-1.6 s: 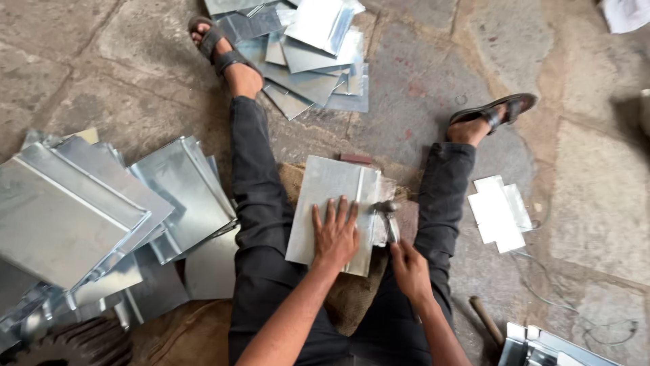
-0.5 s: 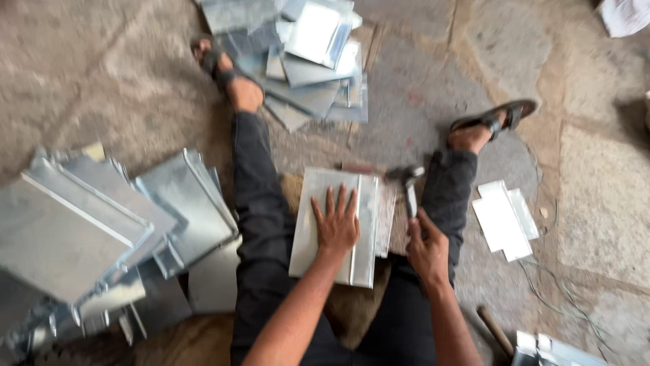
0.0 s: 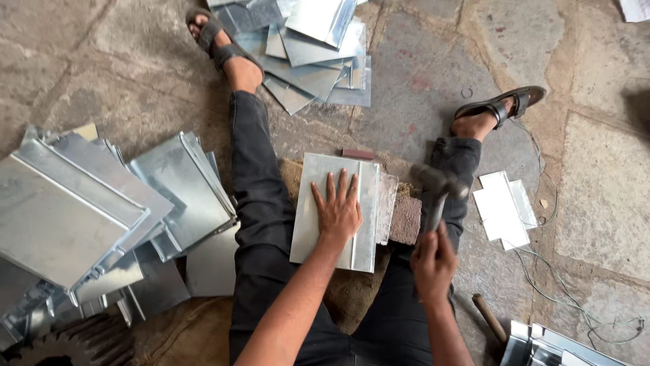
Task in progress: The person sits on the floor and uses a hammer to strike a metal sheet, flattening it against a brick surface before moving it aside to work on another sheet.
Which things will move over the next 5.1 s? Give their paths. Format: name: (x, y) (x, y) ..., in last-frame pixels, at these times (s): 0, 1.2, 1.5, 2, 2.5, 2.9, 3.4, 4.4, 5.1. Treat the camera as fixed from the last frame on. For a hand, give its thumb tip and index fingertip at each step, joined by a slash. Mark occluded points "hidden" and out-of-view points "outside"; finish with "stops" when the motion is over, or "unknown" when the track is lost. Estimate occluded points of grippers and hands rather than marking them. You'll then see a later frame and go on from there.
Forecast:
steel hammer: (436, 208) (535, 188) (414, 198) (425, 197) (426, 212) (430, 210) (407, 244) (397, 266) (470, 232)
ridged rectangular metal sheet: (335, 211) (335, 230) (333, 228) (338, 230) (339, 188) (335, 171) (335, 173) (345, 161) (345, 162)
left hand: (356, 204)/(354, 176) (360, 222)/(358, 196) (360, 223)/(357, 196) (361, 223)/(357, 196) (359, 174)/(352, 151) (355, 156)/(346, 136) (351, 160)/(343, 138) (339, 162)/(310, 141) (341, 166)/(302, 161)
right hand: (426, 235)/(427, 220) (502, 229)/(495, 209) (421, 221)/(418, 215) (421, 223)/(425, 210) (425, 238)/(425, 226) (429, 242)/(422, 234) (407, 263)/(415, 255) (399, 300)/(404, 278) (440, 283)/(424, 271)

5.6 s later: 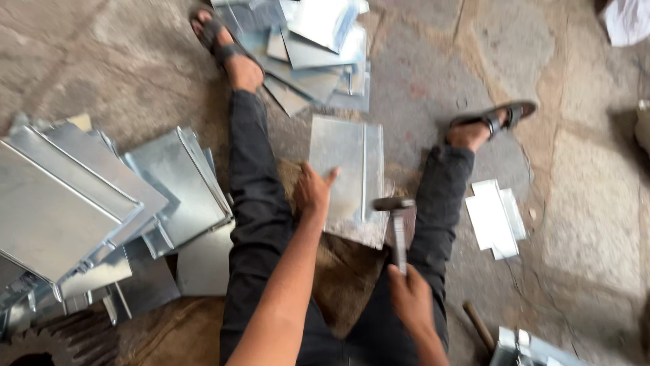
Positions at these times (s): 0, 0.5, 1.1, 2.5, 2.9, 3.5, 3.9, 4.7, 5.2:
steel hammer: (398, 232) (489, 298) (518, 350) (516, 302) (474, 215) (445, 210) (387, 232) (446, 221) (405, 217)
left hand: (341, 168)/(304, 163) (340, 171)/(303, 166) (341, 173)/(308, 173) (331, 177)/(307, 178) (330, 178)/(306, 180) (330, 177)/(304, 178) stops
right hand: (394, 269)/(394, 282) (442, 294)/(437, 274) (481, 339)/(459, 307) (469, 302)/(445, 272) (466, 265)/(440, 271) (442, 267)/(428, 281) (399, 266)/(395, 281) (445, 273)/(429, 288) (416, 267)/(407, 285)

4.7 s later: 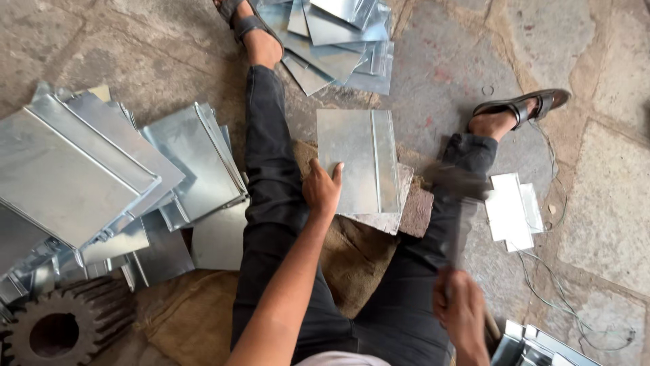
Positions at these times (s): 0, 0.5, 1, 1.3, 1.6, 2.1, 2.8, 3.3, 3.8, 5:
steel hammer: (460, 219) (417, 213) (418, 223) (492, 268) (421, 223) (398, 258) (437, 258) (428, 258) (418, 253) (552, 285)
ridged rectangular metal sheet: (356, 162) (355, 161) (354, 164) (354, 165) (355, 163) (356, 165) (357, 172) (359, 186) (354, 188) (376, 159)
left hand: (340, 164)/(317, 165) (339, 164)/(314, 163) (338, 165)/(316, 165) (337, 167)/(315, 169) (338, 167)/(316, 167) (339, 170)/(317, 170) (349, 148)/(354, 136) (386, 196)/(404, 180) (332, 182)/(308, 172) (364, 149)/(338, 143)
right hand: (456, 271)/(438, 285) (426, 263)/(416, 281) (425, 269)/(411, 283) (466, 301)/(439, 297) (427, 279)/(411, 289) (412, 299)/(397, 312) (434, 293)/(416, 301) (427, 293)/(410, 301) (415, 291)/(405, 304) (456, 260)/(463, 254)

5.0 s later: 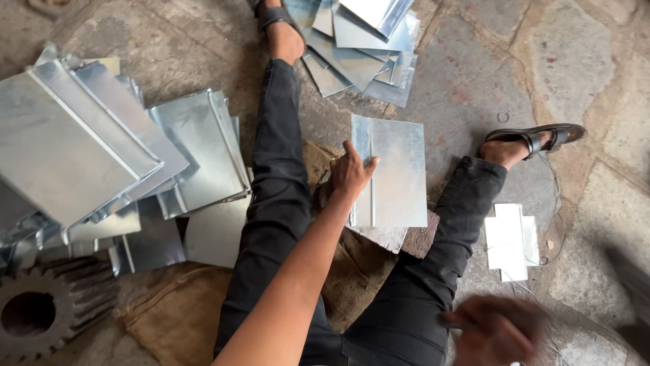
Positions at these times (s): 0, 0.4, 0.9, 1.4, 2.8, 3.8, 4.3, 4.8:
steel hammer: (569, 336) (390, 258) (515, 350) (581, 324) (384, 231) (550, 343) (502, 282) (419, 243)
left hand: (376, 160)/(350, 150) (374, 158)/(346, 144) (368, 159)/(348, 149) (363, 157)/(348, 149) (361, 155)/(347, 148) (359, 154)/(345, 148) stops
right hand: (468, 293)/(475, 288) (391, 281)/(393, 293) (434, 294)/(435, 299) (515, 320)/(484, 301) (407, 259)/(399, 263) (495, 332)/(467, 305) (476, 314)/(450, 303) (423, 288)/(405, 296)

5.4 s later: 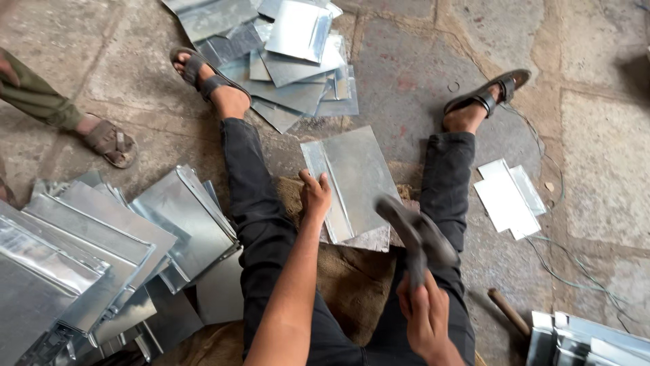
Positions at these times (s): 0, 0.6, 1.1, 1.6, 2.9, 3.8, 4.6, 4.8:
steel hammer: (416, 256) (381, 258) (536, 317) (398, 207) (399, 258) (433, 262) (426, 264) (426, 257)
ridged rectangular metal sheet: (352, 183) (353, 183) (351, 183) (351, 176) (346, 179) (361, 205) (336, 179) (344, 181)
left hand: (324, 175)/(310, 174) (322, 174)/(308, 171) (319, 174)/(309, 171) (319, 173)/(309, 171) (313, 171)/(301, 167) (306, 222)/(318, 207) (317, 163)/(289, 171) (322, 170)/(295, 173)
right hand: (421, 287)/(405, 294) (391, 281)/(392, 292) (468, 296)/(448, 293) (398, 254)/(390, 261) (408, 285)/(408, 272) (426, 282)/(431, 270) (418, 289)/(425, 272) (414, 289)/(429, 273)

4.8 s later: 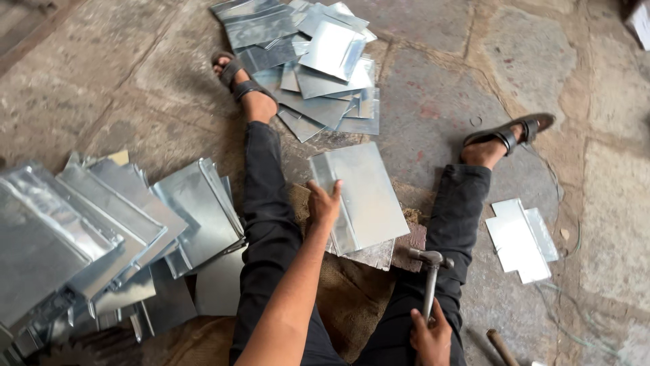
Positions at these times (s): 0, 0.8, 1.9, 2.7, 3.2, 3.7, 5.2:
steel hammer: (431, 285) (508, 272) (380, 233) (543, 290) (491, 245) (421, 243) (433, 268)
right hand: (414, 315)/(432, 301) (460, 310)/(441, 307) (401, 269)/(395, 282) (473, 277)/(455, 275) (451, 288)/(438, 295) (426, 298)/(412, 306) (435, 312)/(418, 315)

